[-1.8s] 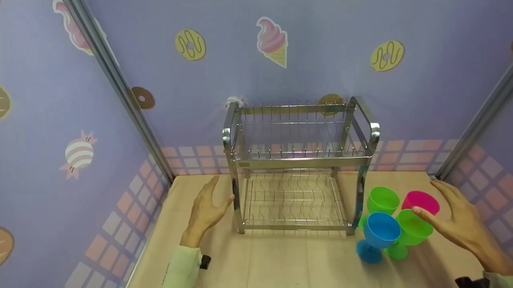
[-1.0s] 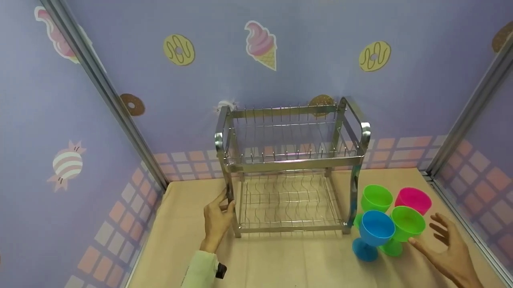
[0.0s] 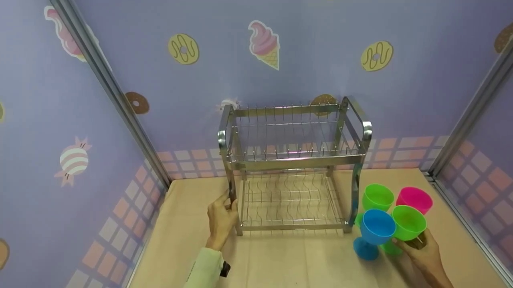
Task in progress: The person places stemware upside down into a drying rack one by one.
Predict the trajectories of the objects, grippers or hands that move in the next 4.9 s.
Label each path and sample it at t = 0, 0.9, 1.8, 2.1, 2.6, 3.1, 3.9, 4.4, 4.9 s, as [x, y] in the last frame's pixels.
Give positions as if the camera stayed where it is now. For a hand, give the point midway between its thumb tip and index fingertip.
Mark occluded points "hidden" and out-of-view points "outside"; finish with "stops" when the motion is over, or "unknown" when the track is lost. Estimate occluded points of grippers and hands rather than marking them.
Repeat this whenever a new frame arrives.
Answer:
green plastic goblet: [406, 226] [420, 217] [385, 203] [360, 208] [341, 214] [327, 216] [321, 211] stops
left hand: [234, 193] [233, 192] [240, 193] [257, 198] [287, 206] [301, 209] [297, 207] stops
right hand: [399, 224] [414, 216] [385, 203] [360, 207] [336, 212] [321, 215] [323, 217] [329, 206] [323, 201]

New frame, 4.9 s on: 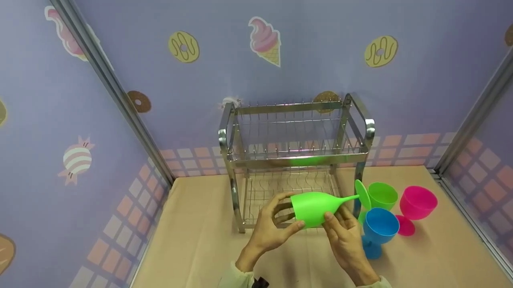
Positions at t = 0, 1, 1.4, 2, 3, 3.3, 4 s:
green plastic goblet: [322, 206] [342, 165] [343, 133] [338, 102] [338, 110] stops
left hand: [296, 204] [231, 188] [234, 189] stops
right hand: [325, 200] [343, 157] [341, 125] [332, 96] [332, 105] [331, 108] [335, 102]

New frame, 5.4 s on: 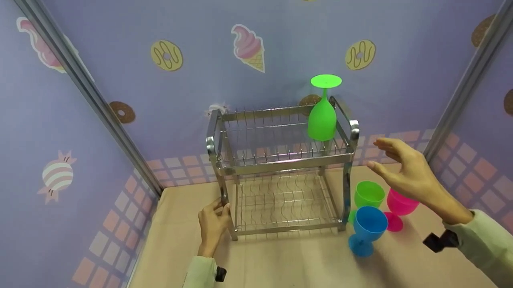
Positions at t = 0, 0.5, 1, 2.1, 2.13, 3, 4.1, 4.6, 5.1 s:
blue plastic goblet: [368, 229] [368, 229] [368, 229] [368, 229] [368, 229] [371, 219] [342, 216] [332, 220] [324, 223]
left hand: [225, 198] [225, 199] [226, 199] [226, 199] [226, 199] [220, 201] [264, 220] [280, 218] [295, 219]
right hand: [369, 151] [382, 186] [382, 216] [366, 228] [366, 227] [370, 218] [340, 215] [327, 219] [319, 222]

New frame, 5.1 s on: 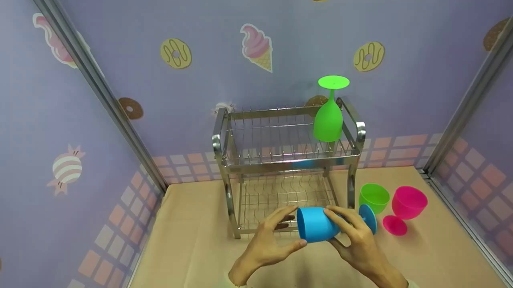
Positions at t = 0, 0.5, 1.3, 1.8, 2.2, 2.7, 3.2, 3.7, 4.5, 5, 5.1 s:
blue plastic goblet: [328, 223] [325, 225] [320, 219] [325, 218] [325, 216] [317, 185] [310, 148] [298, 112] [297, 111] [297, 116] [296, 117]
left hand: [299, 219] [300, 220] [294, 218] [298, 218] [295, 218] [253, 199] [226, 196] stops
right hand: [322, 223] [320, 224] [325, 230] [329, 210] [328, 208] [320, 177] [307, 142] [296, 104] [293, 105] [293, 109] [293, 110]

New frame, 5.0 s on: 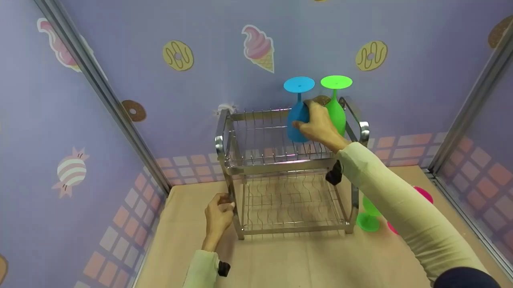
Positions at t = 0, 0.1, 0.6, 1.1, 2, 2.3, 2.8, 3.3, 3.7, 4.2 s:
pink plastic goblet: [421, 197] [421, 197] [421, 197] [421, 197] [421, 197] [421, 197] [421, 197] [421, 197] [421, 197] [411, 207]
right hand: [295, 109] [295, 110] [296, 111] [299, 109] [376, 129] [407, 148] [433, 171] [436, 196] [424, 204] [404, 205]

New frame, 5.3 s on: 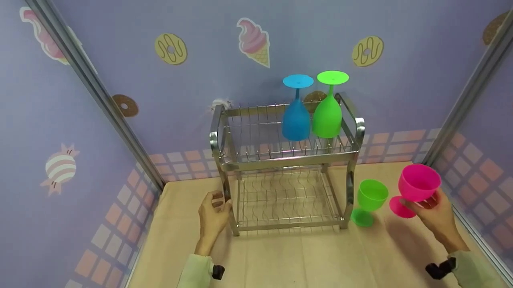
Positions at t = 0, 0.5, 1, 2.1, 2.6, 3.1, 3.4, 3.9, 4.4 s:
pink plastic goblet: [416, 188] [402, 187] [363, 198] [318, 213] [316, 215] [311, 214] [307, 211] [313, 210] [313, 206]
left hand: [224, 194] [234, 193] [258, 200] [293, 210] [291, 211] [284, 212] [279, 212] [284, 213] [283, 210]
right hand: [407, 187] [399, 189] [363, 199] [316, 211] [313, 213] [319, 217] [323, 219] [318, 207] [314, 199]

